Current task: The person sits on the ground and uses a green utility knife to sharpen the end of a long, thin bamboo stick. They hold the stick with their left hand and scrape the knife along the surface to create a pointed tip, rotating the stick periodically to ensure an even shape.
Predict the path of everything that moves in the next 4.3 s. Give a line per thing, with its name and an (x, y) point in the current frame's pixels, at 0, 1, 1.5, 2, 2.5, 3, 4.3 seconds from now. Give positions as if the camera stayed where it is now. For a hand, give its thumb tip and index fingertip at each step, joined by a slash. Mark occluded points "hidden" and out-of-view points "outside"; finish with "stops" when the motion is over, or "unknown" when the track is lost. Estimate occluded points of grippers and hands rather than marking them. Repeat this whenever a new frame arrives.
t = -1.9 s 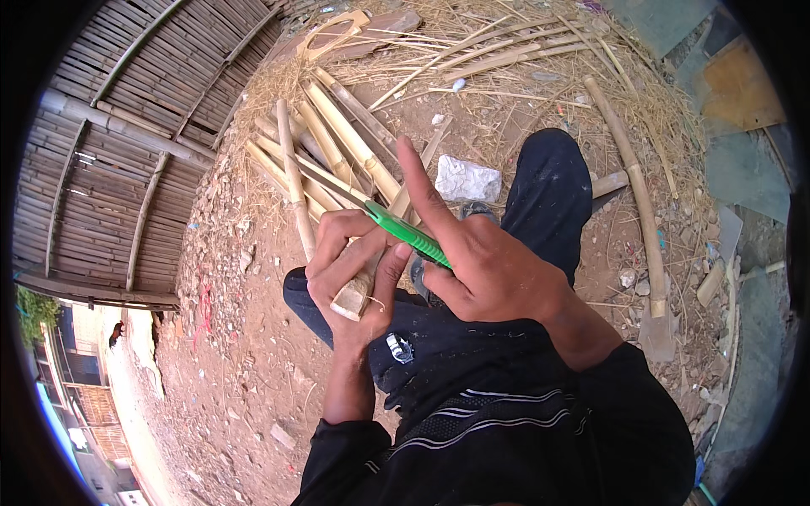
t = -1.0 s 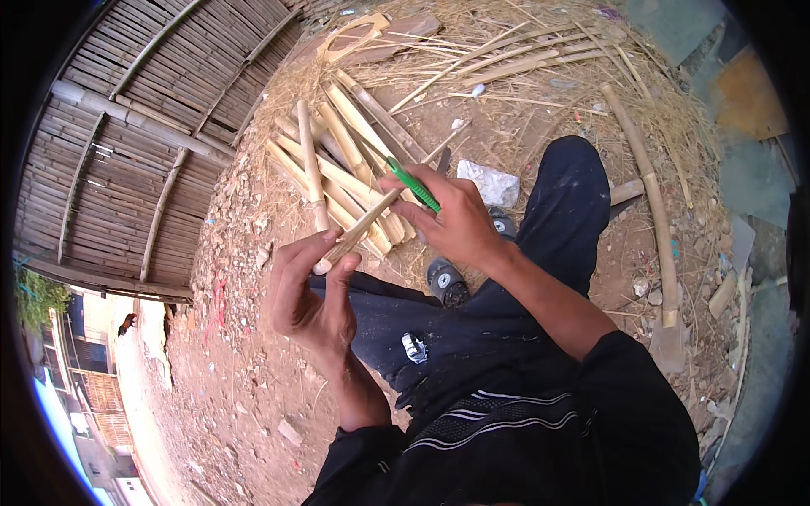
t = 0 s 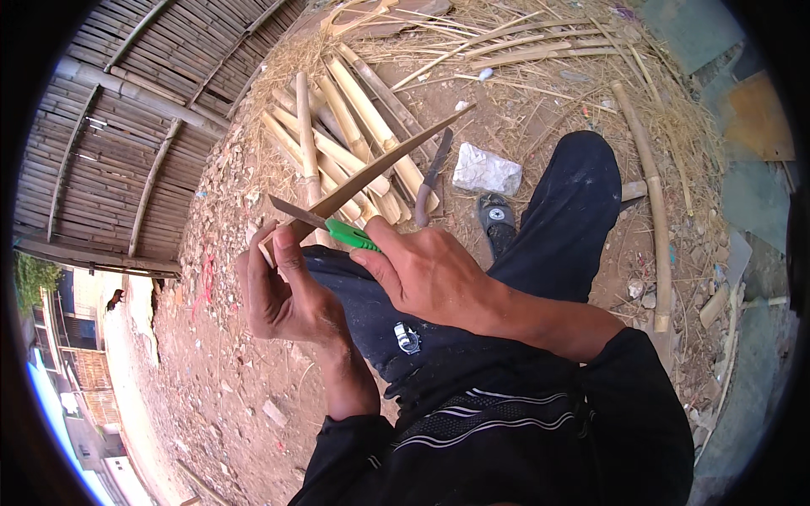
green utility knife: (347, 233) (376, 228) (463, 183) (464, 188) (414, 201) (370, 224) (384, 212)
long thin bamboo stick: (375, 171) (361, 188) (357, 188) (355, 192) (358, 190) (357, 191) (350, 192)
left hand: (276, 230)/(273, 222) (242, 268)/(242, 257) (234, 268)/(240, 257) (244, 267)/(240, 255) (251, 268)/(246, 253) (253, 264)/(252, 251) (237, 263)/(237, 252)
right hand: (366, 250)/(385, 239) (397, 232)/(412, 226) (481, 164)/(416, 176) (483, 169)/(409, 177) (423, 229)/(412, 206) (383, 246)/(398, 233) (383, 243)/(360, 248)

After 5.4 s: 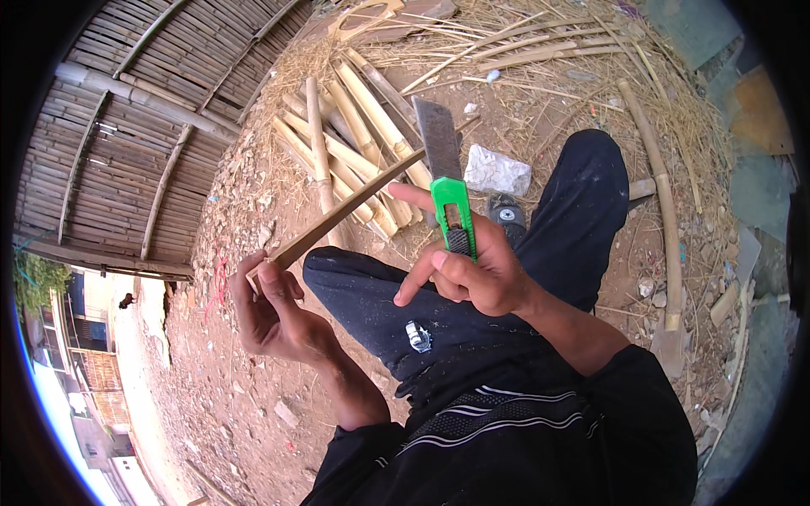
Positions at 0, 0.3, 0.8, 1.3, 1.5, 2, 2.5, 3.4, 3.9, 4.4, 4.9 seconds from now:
green utility knife: (451, 202) (453, 198) (388, 226) (367, 224) (370, 210) (402, 202) (402, 192) (390, 202) (399, 197) (388, 201) (391, 205)
long thin bamboo stick: (367, 191) (366, 191) (379, 191) (366, 189) (360, 199) (353, 200) (331, 203) (317, 223) (318, 212) (297, 226) (294, 243)
left hand: (260, 262)/(258, 251) (261, 261)/(260, 250) (276, 260)/(276, 249) (264, 252)/(261, 241) (264, 256)/(267, 248) (266, 261)/(265, 254) (253, 257)/(256, 246) (265, 266)/(259, 260) (257, 265)/(254, 257) (248, 270)/(245, 261) (267, 266)/(258, 262)
right hand: (439, 259)/(408, 187) (446, 262)/(410, 189) (412, 254)/(412, 225) (391, 260)/(400, 243) (395, 238)/(409, 225) (415, 225)/(420, 213) (404, 207)/(413, 200) (401, 222)/(412, 216) (404, 214)/(412, 209) (393, 218)/(403, 210) (393, 215)/(405, 208)

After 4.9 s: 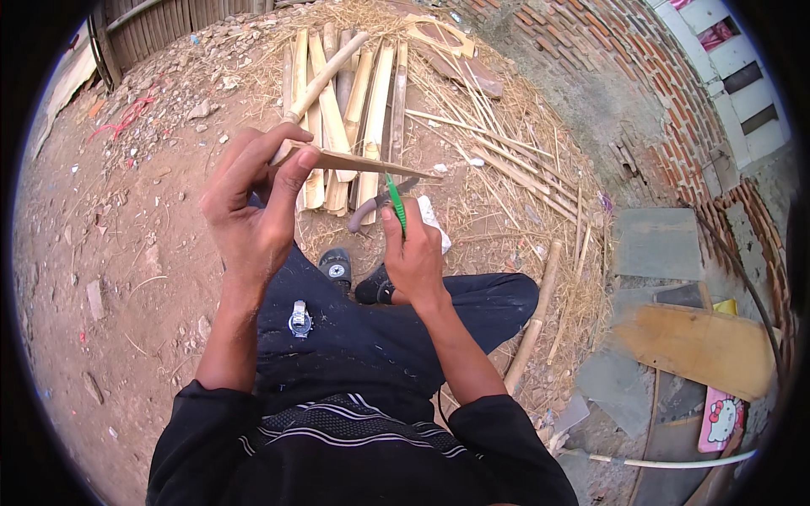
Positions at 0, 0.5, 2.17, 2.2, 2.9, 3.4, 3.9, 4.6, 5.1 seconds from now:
green utility knife: (396, 200) (410, 215) (424, 196) (415, 200) (411, 192) (542, 250) (542, 266) (528, 271) (525, 263)
long thin bamboo stick: (361, 163) (403, 164) (434, 157) (432, 162) (431, 156) (469, 195) (465, 197) (447, 192) (445, 193)
left hand: (310, 152)/(301, 138) (318, 154)/(313, 144) (357, 142)/(348, 128) (356, 144)/(348, 131) (328, 115)/(327, 102) (359, 114)/(332, 72) (343, 152)/(312, 92) (319, 171)/(302, 107) (322, 185)/(297, 111)
right hand: (395, 210)/(400, 211) (406, 225)/(409, 218) (413, 222)/(422, 220) (410, 224)/(420, 224) (409, 218)/(417, 215) (500, 284)/(504, 221) (497, 287)/(505, 224) (485, 277)/(469, 239) (482, 279)/(477, 229)

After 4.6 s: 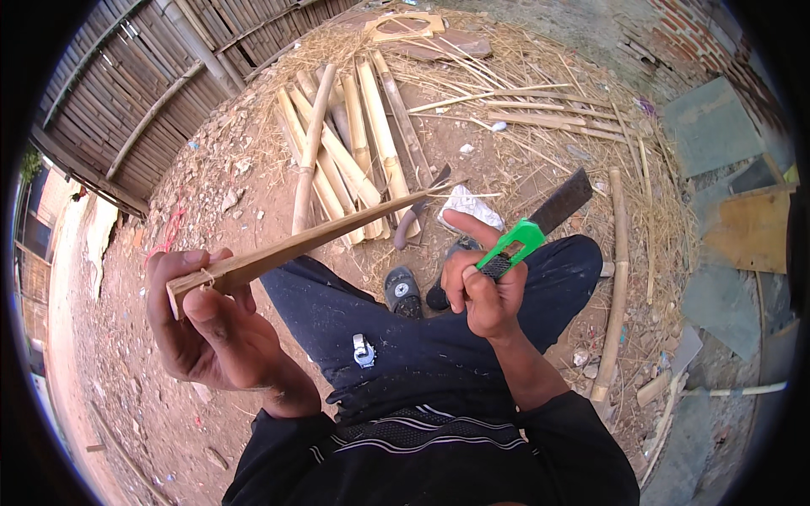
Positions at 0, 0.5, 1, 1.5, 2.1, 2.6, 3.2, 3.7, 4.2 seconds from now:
green utility knife: (521, 238) (513, 231) (506, 239) (499, 253) (423, 219) (388, 242) (366, 227) (367, 230) (404, 226)
long thin bamboo stick: (327, 231) (322, 235) (324, 235) (323, 237) (319, 240) (317, 236) (296, 207) (303, 210) (301, 214)
left hand: (185, 302)/(183, 251) (186, 311)/(183, 255) (186, 309)/(180, 257) (189, 315)/(184, 260) (190, 316)/(186, 260) (180, 302)/(172, 256) (151, 230)/(158, 205) (160, 253)/(159, 220) (150, 273)/(145, 227)
right hand: (470, 267)/(442, 232) (464, 271)/(446, 218) (459, 277)/(446, 222) (444, 279)/(431, 246) (425, 271)/(427, 237) (407, 264)/(412, 255) (375, 256)/(388, 248) (384, 265)/(387, 246) (405, 254)/(415, 243)

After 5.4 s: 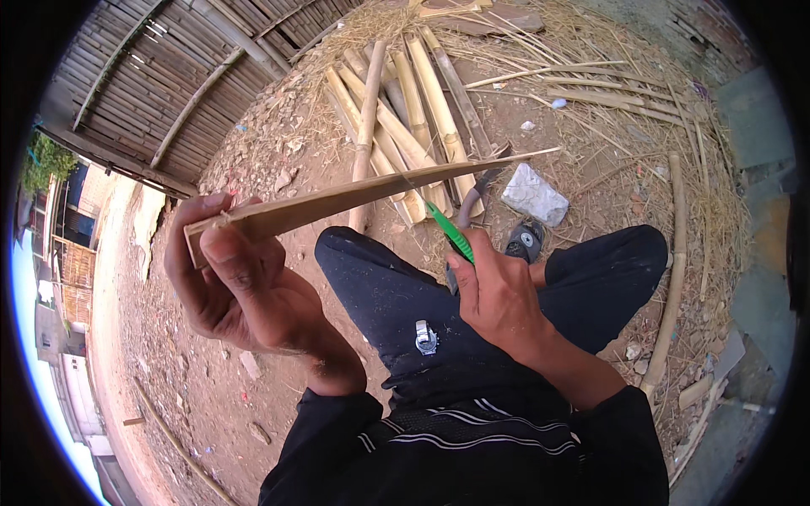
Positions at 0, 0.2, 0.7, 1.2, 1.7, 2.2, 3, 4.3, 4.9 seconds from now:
green utility knife: (448, 228) (494, 206) (445, 211) (462, 209) (440, 204) (463, 204) (472, 208) stops
long thin bamboo stick: (367, 191) (392, 195) (390, 187) (386, 176) (391, 171) (397, 180) (399, 178) (401, 185) (399, 185)
left hand: (189, 236)/(201, 198) (198, 264)/(203, 211) (193, 252)/(194, 198) (182, 230)/(188, 178) (176, 212)/(196, 172) (183, 209)/(191, 170) (183, 231)/(197, 178) (183, 239)/(194, 187) (195, 251)/(201, 195)
right hand: (454, 260)/(464, 240) (494, 232)/(505, 223) (465, 233)/(475, 208) (461, 233)/(476, 230) (448, 243)/(463, 218) (469, 226)/(484, 221) (493, 276)/(457, 223) (482, 221)/(493, 213) (486, 236)/(485, 194)

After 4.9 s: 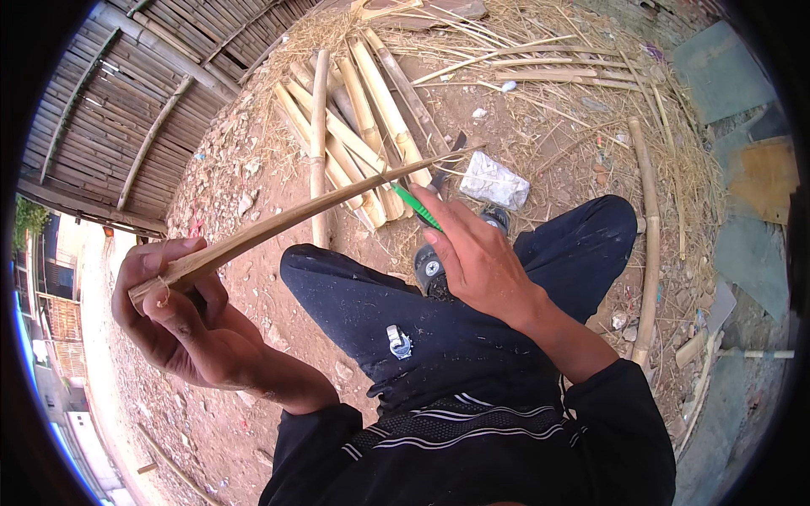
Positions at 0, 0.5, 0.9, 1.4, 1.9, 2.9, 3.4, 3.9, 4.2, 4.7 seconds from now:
green utility knife: (413, 202) (414, 202) (389, 211) (430, 184) (474, 191) (425, 201) (394, 190) (490, 200) (461, 189) (404, 207)
long thin bamboo stick: (316, 205) (307, 200) (307, 209) (310, 194) (305, 181) (323, 190) (310, 184) (335, 160) (333, 163) (360, 181)
left hand: (143, 303)/(141, 250) (135, 285)/(140, 236) (137, 288)/(144, 241) (131, 249)/(137, 218) (121, 247)/(129, 219) (146, 288)/(136, 215) (131, 252)/(133, 203) (133, 198)/(136, 160) (123, 217)/(133, 192) (130, 267)/(132, 245)
right hand: (431, 235)/(422, 193) (428, 230)/(444, 225) (413, 229)/(435, 227) (439, 210)/(458, 210) (475, 213)/(486, 221) (427, 231)/(448, 225) (406, 219)/(426, 220) (489, 212)/(498, 215) (466, 214)/(471, 221) (421, 229)/(433, 214)

